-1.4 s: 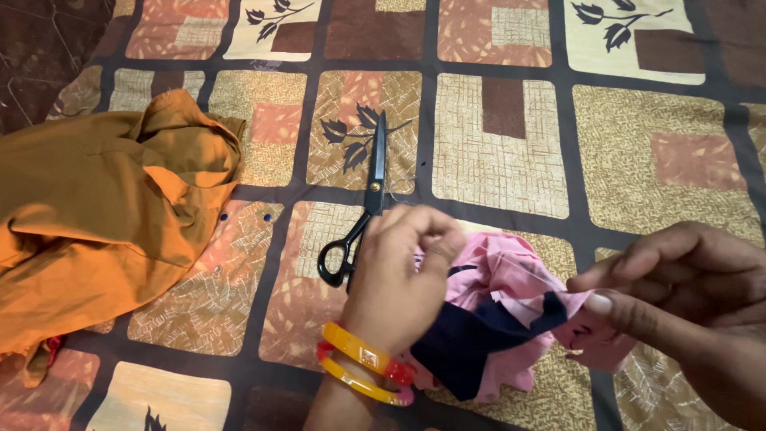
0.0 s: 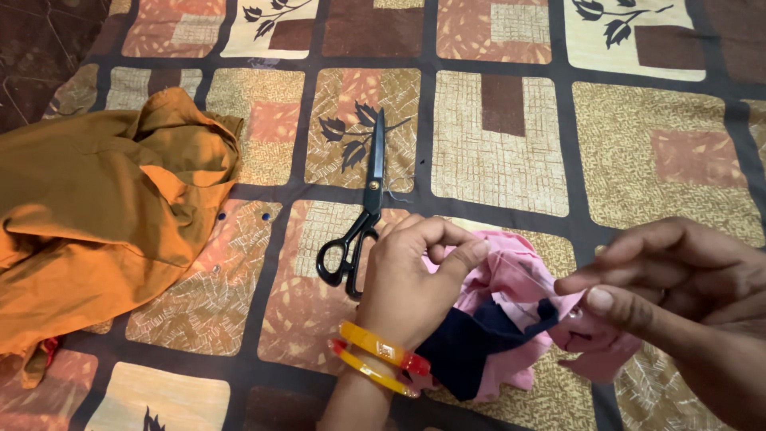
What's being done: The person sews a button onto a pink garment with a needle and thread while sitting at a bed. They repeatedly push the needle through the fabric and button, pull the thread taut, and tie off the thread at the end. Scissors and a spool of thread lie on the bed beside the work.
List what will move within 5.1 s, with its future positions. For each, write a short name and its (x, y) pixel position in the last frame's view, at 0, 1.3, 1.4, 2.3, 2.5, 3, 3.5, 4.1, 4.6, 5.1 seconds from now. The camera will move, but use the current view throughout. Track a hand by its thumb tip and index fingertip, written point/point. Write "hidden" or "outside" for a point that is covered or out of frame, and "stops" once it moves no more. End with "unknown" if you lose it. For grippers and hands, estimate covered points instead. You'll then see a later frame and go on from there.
pink and navy garment: (511, 317) (520, 330) (517, 324) (528, 321) (522, 313) (528, 312) (529, 314) (543, 310) (540, 307) (531, 290)
sewing needle with thread: (481, 266) (480, 272) (475, 268) hidden hidden (552, 255) (565, 268) (566, 270) (568, 265) (572, 260)
left hand: (488, 248)/(471, 245) (465, 241)/(457, 236) (468, 224)/(447, 228) (553, 278)/(538, 262) (507, 235)/(520, 229) (498, 256)/(540, 242) (501, 265)/(547, 248) (505, 278)/(538, 266) (544, 257)/(550, 239) (596, 278)/(555, 235)
right hand: (608, 288)/(615, 265) (572, 337)/(600, 319) (573, 321)/(597, 307) (595, 282)/(609, 251) (606, 275)/(622, 240) (616, 265)/(634, 222) (618, 264)/(633, 232) (613, 271)/(628, 247) (625, 268)/(614, 267) (619, 265)/(598, 250)

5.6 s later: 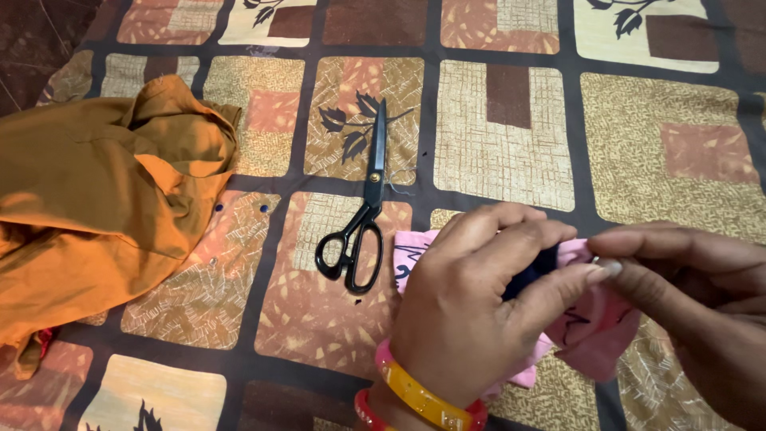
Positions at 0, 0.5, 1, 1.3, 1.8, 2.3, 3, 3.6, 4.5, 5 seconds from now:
pink and navy garment: (557, 317) (568, 318) (570, 327) (531, 312) (513, 304) (492, 294) (527, 311) (534, 314) (531, 313) (503, 312)
sewing needle with thread: (595, 259) (616, 272) (608, 285) (597, 287) (581, 289) (567, 291) hidden hidden (541, 276) (421, 224)
left hand: (602, 274)/(566, 236) (596, 267)/(578, 229) (567, 286)/(591, 257) (591, 315)/(588, 307) (588, 291)/(573, 280) (562, 274)/(542, 281) (527, 230)/(516, 239) (523, 261)/(516, 253) (522, 271)/(528, 257) (422, 227)/(412, 211)
right hand: (621, 269)/(601, 251) (616, 264)/(600, 243) (611, 266)/(611, 238) (598, 295)/(605, 259) (579, 283)/(606, 277) (566, 293)/(599, 285) (558, 269)/(552, 253) (576, 264)/(564, 241) (571, 289)/(560, 253) (584, 269)/(576, 247)

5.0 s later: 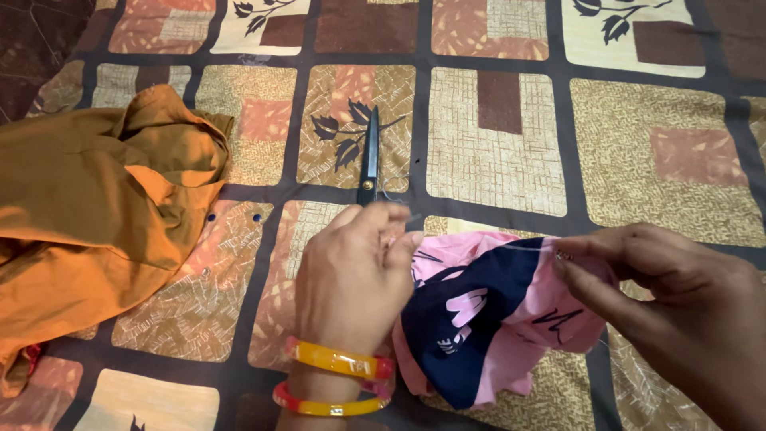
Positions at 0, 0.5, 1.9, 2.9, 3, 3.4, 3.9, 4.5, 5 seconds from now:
pink and navy garment: (497, 314) (530, 319) (516, 310) (515, 312) (514, 311) (518, 314) (513, 310) (515, 314) (501, 319)
sewing needle with thread: (413, 227) (535, 278) (500, 251) (513, 250) (507, 251) (517, 262) (515, 259) (513, 256) (473, 261)
left hand: (415, 230)/(404, 215) (526, 262)/(516, 255) (481, 242)/(474, 237) (496, 247)/(489, 242) (501, 254)/(494, 243) (504, 255)/(495, 253) (463, 242)/(465, 221) (503, 256)/(500, 244) (476, 247)/(467, 242)
right hand: (574, 269)/(566, 248) (567, 285)/(554, 252) (573, 271)/(566, 248) (566, 273)/(557, 253) stops

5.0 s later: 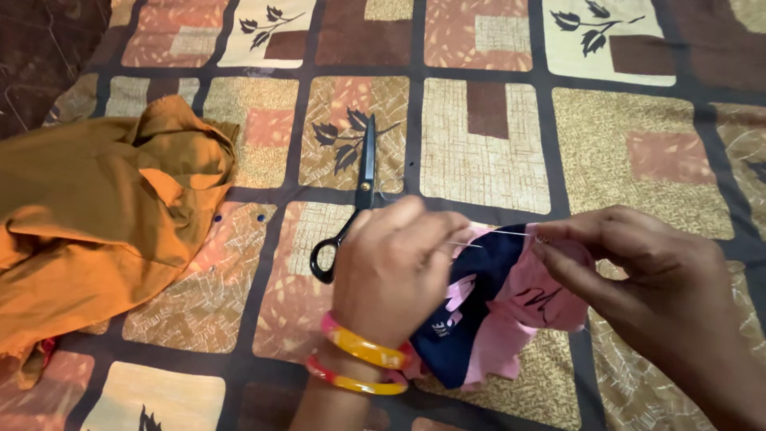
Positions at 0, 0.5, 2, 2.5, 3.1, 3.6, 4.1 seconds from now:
pink and navy garment: (491, 302) (515, 308) (512, 304) (518, 310) (512, 311) (492, 317) (494, 310)
sewing needle with thread: (463, 244) (509, 256) (505, 244) (521, 263) (524, 258) (502, 251) hidden
left hand: (465, 231)/(457, 227) (497, 259)/(496, 234) (480, 244)/(487, 240) (509, 253)/(508, 241) (498, 263)/(502, 265) (487, 237)/(495, 254) (487, 224)/(489, 238)
right hand: (549, 256)/(544, 243) (547, 264)/(541, 245) (545, 255)/(534, 233) (553, 267)/(538, 243) (552, 268)/(540, 237) (522, 291)/(509, 268) (506, 307)/(502, 282)

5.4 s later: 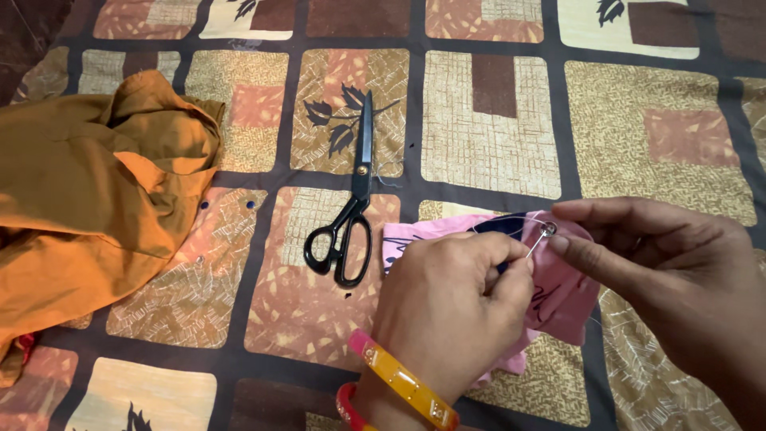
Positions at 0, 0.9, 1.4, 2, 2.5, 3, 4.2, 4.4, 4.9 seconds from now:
pink and navy garment: (527, 293) (523, 292) (515, 294) (505, 287) (500, 293) (500, 295) (525, 287) (521, 284) (510, 263)
sewing needle with thread: (536, 244) (553, 238) (555, 239) (556, 206) (616, 184) hidden (584, 189) (587, 183) hidden
left hand: (526, 257)/(529, 265) (541, 258)/(552, 257) (543, 255)/(557, 259) (558, 246)/(530, 239) (431, 354)/(414, 337) (369, 285)/(359, 221) (552, 222)/(549, 192) (571, 215)/(570, 187) (498, 165)/(504, 175)
right hand: (570, 245)/(558, 217) (586, 238)/(593, 212) (572, 264)/(591, 241) (561, 266)/(595, 229) (616, 217)/(680, 165) (620, 219)/(658, 186) (588, 230)/(609, 193) (595, 214)/(611, 184) (560, 201)/(549, 198)

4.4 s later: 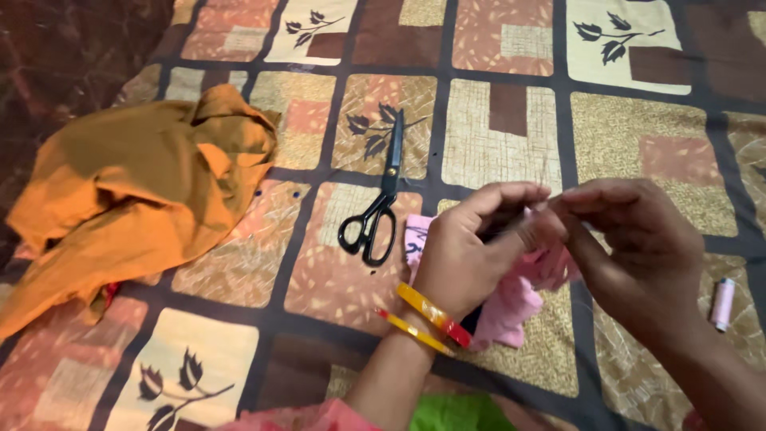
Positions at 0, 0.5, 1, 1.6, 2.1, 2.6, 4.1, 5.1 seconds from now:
pink and navy garment: (503, 281) (493, 262) (492, 330) (497, 351) (492, 344) (491, 330) (485, 330) (496, 335)
sewing needle with thread: (555, 198) hidden hidden (482, 308) (407, 283) (397, 268) (427, 259) hidden
left hand: (540, 222)/(540, 200) (483, 182)/(488, 190) (430, 175)/(429, 191) (484, 311)/(479, 309) (411, 276)/(398, 276) (400, 267)/(387, 259) (427, 253)/(429, 259) (508, 313)/(511, 314)
right hand: (562, 223)/(574, 199) (533, 212)/(522, 208) (557, 282)/(562, 243) (539, 337)/(539, 289) (577, 291)/(583, 253) (590, 257)/(595, 223) (564, 279)/(556, 259) (559, 286)/(559, 266)

